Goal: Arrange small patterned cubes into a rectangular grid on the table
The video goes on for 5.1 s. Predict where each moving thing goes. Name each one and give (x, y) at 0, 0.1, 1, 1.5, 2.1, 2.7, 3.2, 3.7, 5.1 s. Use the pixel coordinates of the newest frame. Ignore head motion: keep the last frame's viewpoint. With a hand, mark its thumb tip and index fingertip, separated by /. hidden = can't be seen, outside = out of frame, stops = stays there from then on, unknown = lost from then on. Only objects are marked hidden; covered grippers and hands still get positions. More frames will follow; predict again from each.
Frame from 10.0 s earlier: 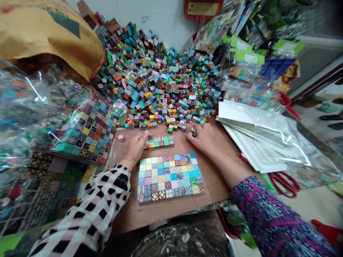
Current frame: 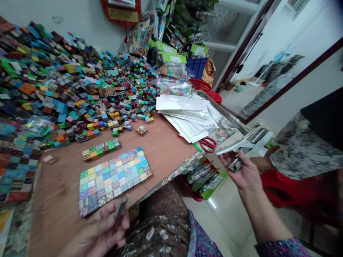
silver plier stapler: (244, 146) (258, 149) (267, 165) (255, 166) (236, 165) (222, 161) (204, 159) (188, 156) (162, 155)
right hand: (237, 151)/(236, 149) (250, 154)/(247, 151) (256, 172)/(253, 168) (247, 174)/(245, 169) (232, 175)/(226, 169) (220, 172)/(212, 167) (206, 170)/(198, 170) (194, 162)/(188, 168) (186, 179)/(183, 198)

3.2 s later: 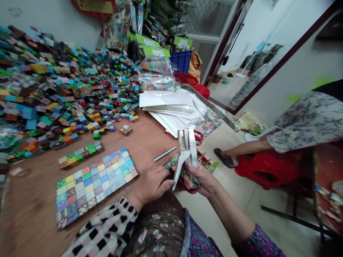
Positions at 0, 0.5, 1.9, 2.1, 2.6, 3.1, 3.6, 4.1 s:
silver plier stapler: (187, 153) (171, 152) (141, 155) (141, 155) (142, 155) stops
left hand: (173, 180)/(170, 182) (171, 160)/(168, 167) (142, 150)/(145, 160) (141, 151)/(145, 163) (141, 151)/(145, 163) (139, 150)/(143, 165) (138, 152)/(144, 168) (145, 154)/(147, 165)
right hand: (188, 165)/(183, 165) (176, 158)/(172, 164) (167, 176)/(167, 196) (165, 179)/(166, 198) (164, 182)/(164, 200) (174, 184)/(161, 195) (173, 183)/(163, 194) (174, 182)/(166, 202)

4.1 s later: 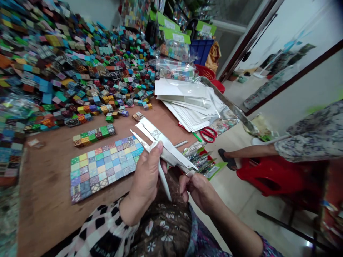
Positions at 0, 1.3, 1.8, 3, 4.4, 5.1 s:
silver plier stapler: (161, 145) (162, 150) (162, 150) (172, 156) (169, 147) (163, 159)
strip of metal staples: (181, 144) (181, 144) (181, 144) (181, 144) (181, 144) (174, 147)
left hand: (164, 142)/(164, 154) (175, 150)/(170, 156) (175, 150)/(169, 160) (164, 154)/(167, 174) (182, 152)/(172, 156) (164, 165)/(158, 168)
right hand: (192, 175)/(179, 193) (195, 160)/(192, 185) (199, 156)/(190, 182) (187, 185)/(176, 190) (201, 170)/(197, 157) (180, 146)/(180, 142)

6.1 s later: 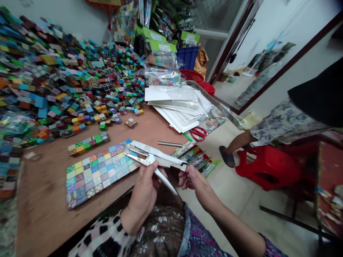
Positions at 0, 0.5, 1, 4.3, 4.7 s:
silver plier stapler: (154, 156) (154, 159) (160, 160) (167, 159) (172, 158)
left hand: (159, 161)/(156, 165) (161, 164)/(158, 169) (165, 165)/(163, 168) (167, 159)/(167, 167) (171, 158)/(172, 167)
right hand: (190, 167)/(180, 178) (186, 166)/(178, 179) (187, 177)/(182, 192) (260, 188)/(239, 188) (205, 172)/(195, 184)

